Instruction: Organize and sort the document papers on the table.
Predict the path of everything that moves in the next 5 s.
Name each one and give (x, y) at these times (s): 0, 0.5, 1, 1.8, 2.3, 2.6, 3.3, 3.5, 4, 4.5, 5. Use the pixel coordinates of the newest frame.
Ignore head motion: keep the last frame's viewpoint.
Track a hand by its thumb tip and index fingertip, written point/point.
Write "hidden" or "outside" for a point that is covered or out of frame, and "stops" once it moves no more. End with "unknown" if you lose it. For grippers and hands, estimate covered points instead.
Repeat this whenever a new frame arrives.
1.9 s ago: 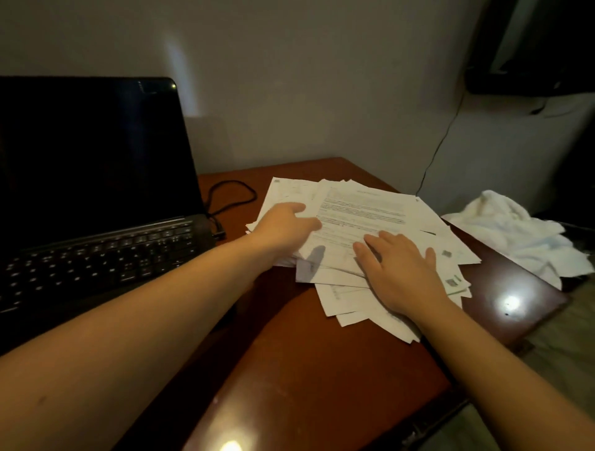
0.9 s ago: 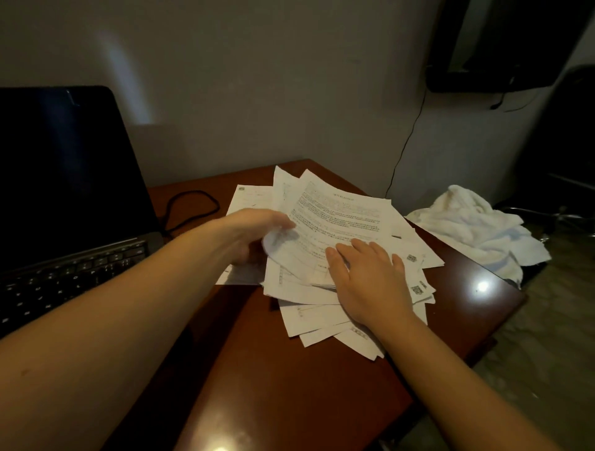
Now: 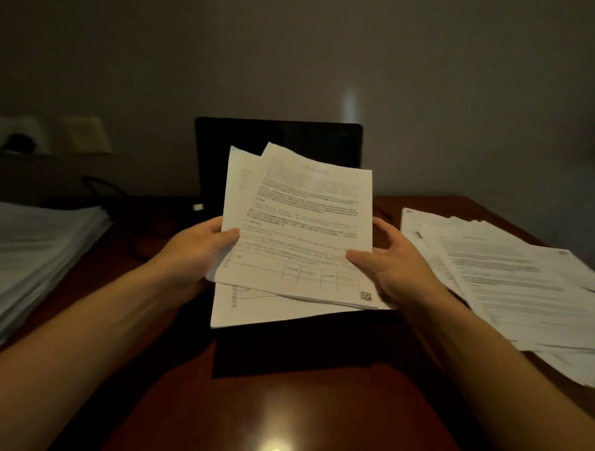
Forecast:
bunch of printed documents: (299, 230) (219, 270) (201, 281) (201, 282) (198, 281) (202, 282) (201, 283) (201, 282) (201, 284) (205, 285) (207, 285)
left hand: (243, 229)/(256, 222) (241, 339)/(248, 275) (227, 306)/(239, 263) (213, 278)/(216, 228) (220, 288)/(229, 243) (227, 311)/(242, 277) (222, 299)/(242, 273) (228, 301)/(238, 257) (231, 325)/(244, 267) (211, 287)/(240, 252) (214, 280)/(218, 227)
right hand: (346, 255)/(365, 217) (268, 301)/(275, 238) (252, 303)/(268, 239) (258, 305)/(268, 241) (257, 303)/(270, 241) (252, 303)/(271, 239) (254, 302)/(270, 243) (255, 298)/(271, 242) (250, 291)/(267, 237) (257, 289)/(266, 237) (267, 269)/(275, 230)

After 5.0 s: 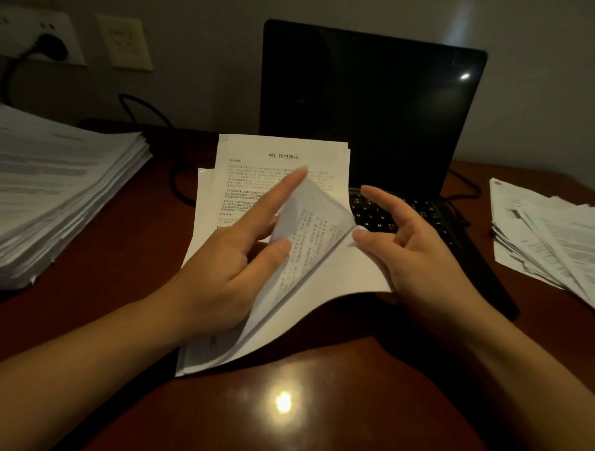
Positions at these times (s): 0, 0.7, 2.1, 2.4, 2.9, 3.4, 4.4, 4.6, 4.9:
bunch of printed documents: (277, 245) (272, 236) (275, 50) (301, 68) (282, 73) (140, 81) outside outside outside
left hand: (292, 241)/(308, 168) (310, 274)/(316, 204) (196, 148)/(194, 100) (222, 169)/(219, 122) (210, 170)/(163, 81) (105, 120)/(66, 31) outside outside (27, 171)/(14, 134)
right hand: (354, 234)/(363, 184) (350, 227)/(377, 187) (349, 168)/(353, 149) (343, 190)/(356, 158) (348, 191)/(356, 163) (279, 137)/(303, 73) (45, 198)/(69, 181) (37, 191)/(73, 178) (104, 176)/(133, 143)

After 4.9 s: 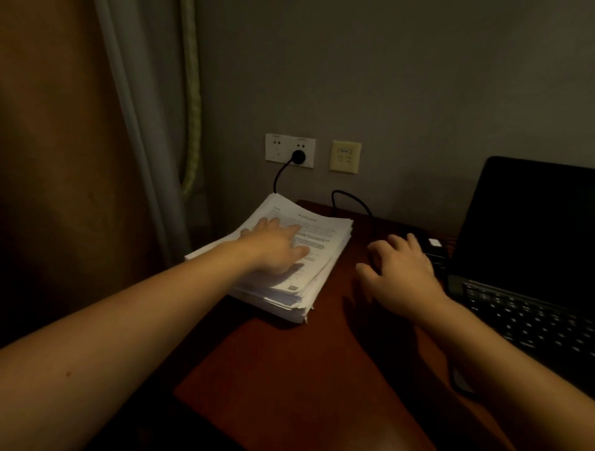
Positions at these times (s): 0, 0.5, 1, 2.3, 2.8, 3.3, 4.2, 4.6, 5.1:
bunch of printed documents: (284, 244) (297, 243) stops
bunch of printed documents: outside outside outside hidden hidden (583, 365) (507, 393) (490, 375) (498, 375)
left hand: (309, 246)/(298, 220) outside outside outside outside (487, 292)/(457, 241) outside/(537, 368) outside/(522, 349) (566, 447)/(569, 356)
right hand: (356, 258)/(370, 236) outside outside outside outside outside outside (560, 407)/(545, 317) (576, 421)/(558, 329)

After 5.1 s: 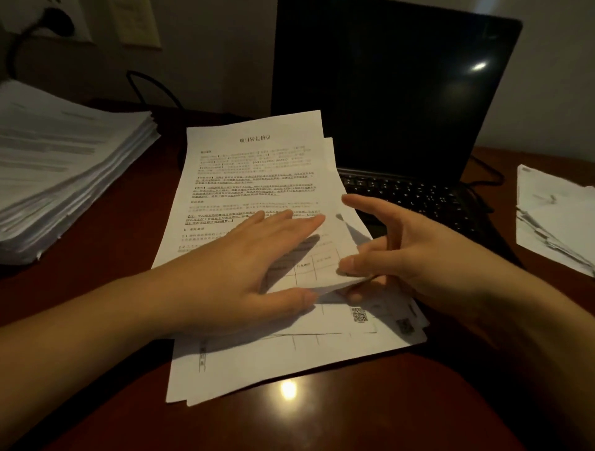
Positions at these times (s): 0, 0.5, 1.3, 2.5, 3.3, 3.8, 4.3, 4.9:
bunch of printed documents: (265, 251) (265, 250) (267, 251) (267, 252) (277, 257) stops
left hand: (322, 301)/(337, 209) (288, 220)/(313, 148) (313, 295)/(328, 209) (315, 333)/(330, 200) (322, 292)/(344, 221) (324, 290)/(346, 205) (332, 355)/(351, 225) (340, 344)/(354, 214)
right hand: (343, 271)/(342, 186) (344, 258)/(348, 171) (364, 256)/(370, 194) (351, 279)/(361, 191) (358, 250)/(375, 178) (382, 256)/(383, 163) (399, 292)/(392, 205) (367, 278)/(378, 186)

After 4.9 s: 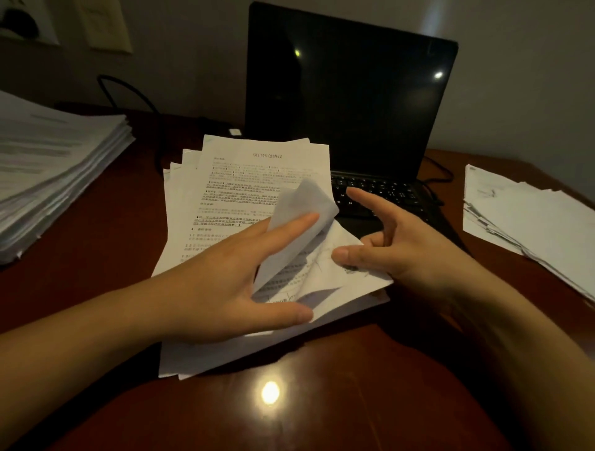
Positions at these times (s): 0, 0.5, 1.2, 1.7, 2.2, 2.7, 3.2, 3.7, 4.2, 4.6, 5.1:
bunch of printed documents: (260, 246) (259, 247) (295, 255) (313, 201) (325, 153) (313, 98) (286, 103) (155, 38) outside outside outside
stapled printed document: hidden hidden hidden (287, 343) (293, 320) (287, 285) stops
left hand: (315, 312)/(324, 204) (306, 261)/(325, 205) (319, 296)/(336, 204) (209, 156)/(205, 134) (238, 152)/(241, 136) (235, 80)/(213, 45) (224, 120)/(216, 83) (82, 44)/outside outside outside outside
right hand: (337, 259)/(344, 183) (336, 246)/(346, 174) (354, 235)/(384, 169) (384, 203)/(421, 139) (389, 178)/(433, 114) (374, 137)/(441, 77) (326, 133)/(350, 96) (239, 51)/(246, 26) (63, 124)/(69, 93) (40, 152)/(57, 120) (33, 166)/(66, 140)

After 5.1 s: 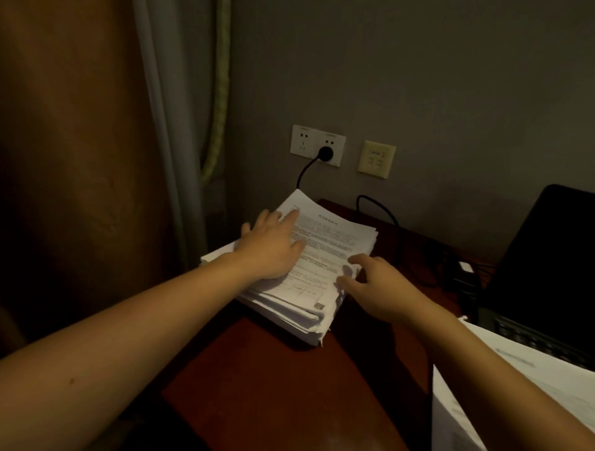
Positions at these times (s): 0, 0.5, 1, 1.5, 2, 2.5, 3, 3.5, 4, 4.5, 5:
stapled printed document: (525, 405) (525, 405) outside outside (574, 359) (339, 259) (299, 252) (298, 250) hidden hidden hidden
left hand: (303, 238)/(296, 208) (471, 320)/(461, 281) (499, 367)/(507, 382) (543, 377)/(545, 391) (494, 295)/(484, 245) (303, 228)/(305, 194) (269, 228)/(273, 214) (416, 289)/(406, 251) outside outside outside
right hand: (336, 275)/(350, 254) (502, 396)/(493, 368) outside/(557, 416) outside outside (392, 275)/(404, 252) (341, 263)/(348, 256) (448, 309)/(459, 276) outside outside outside

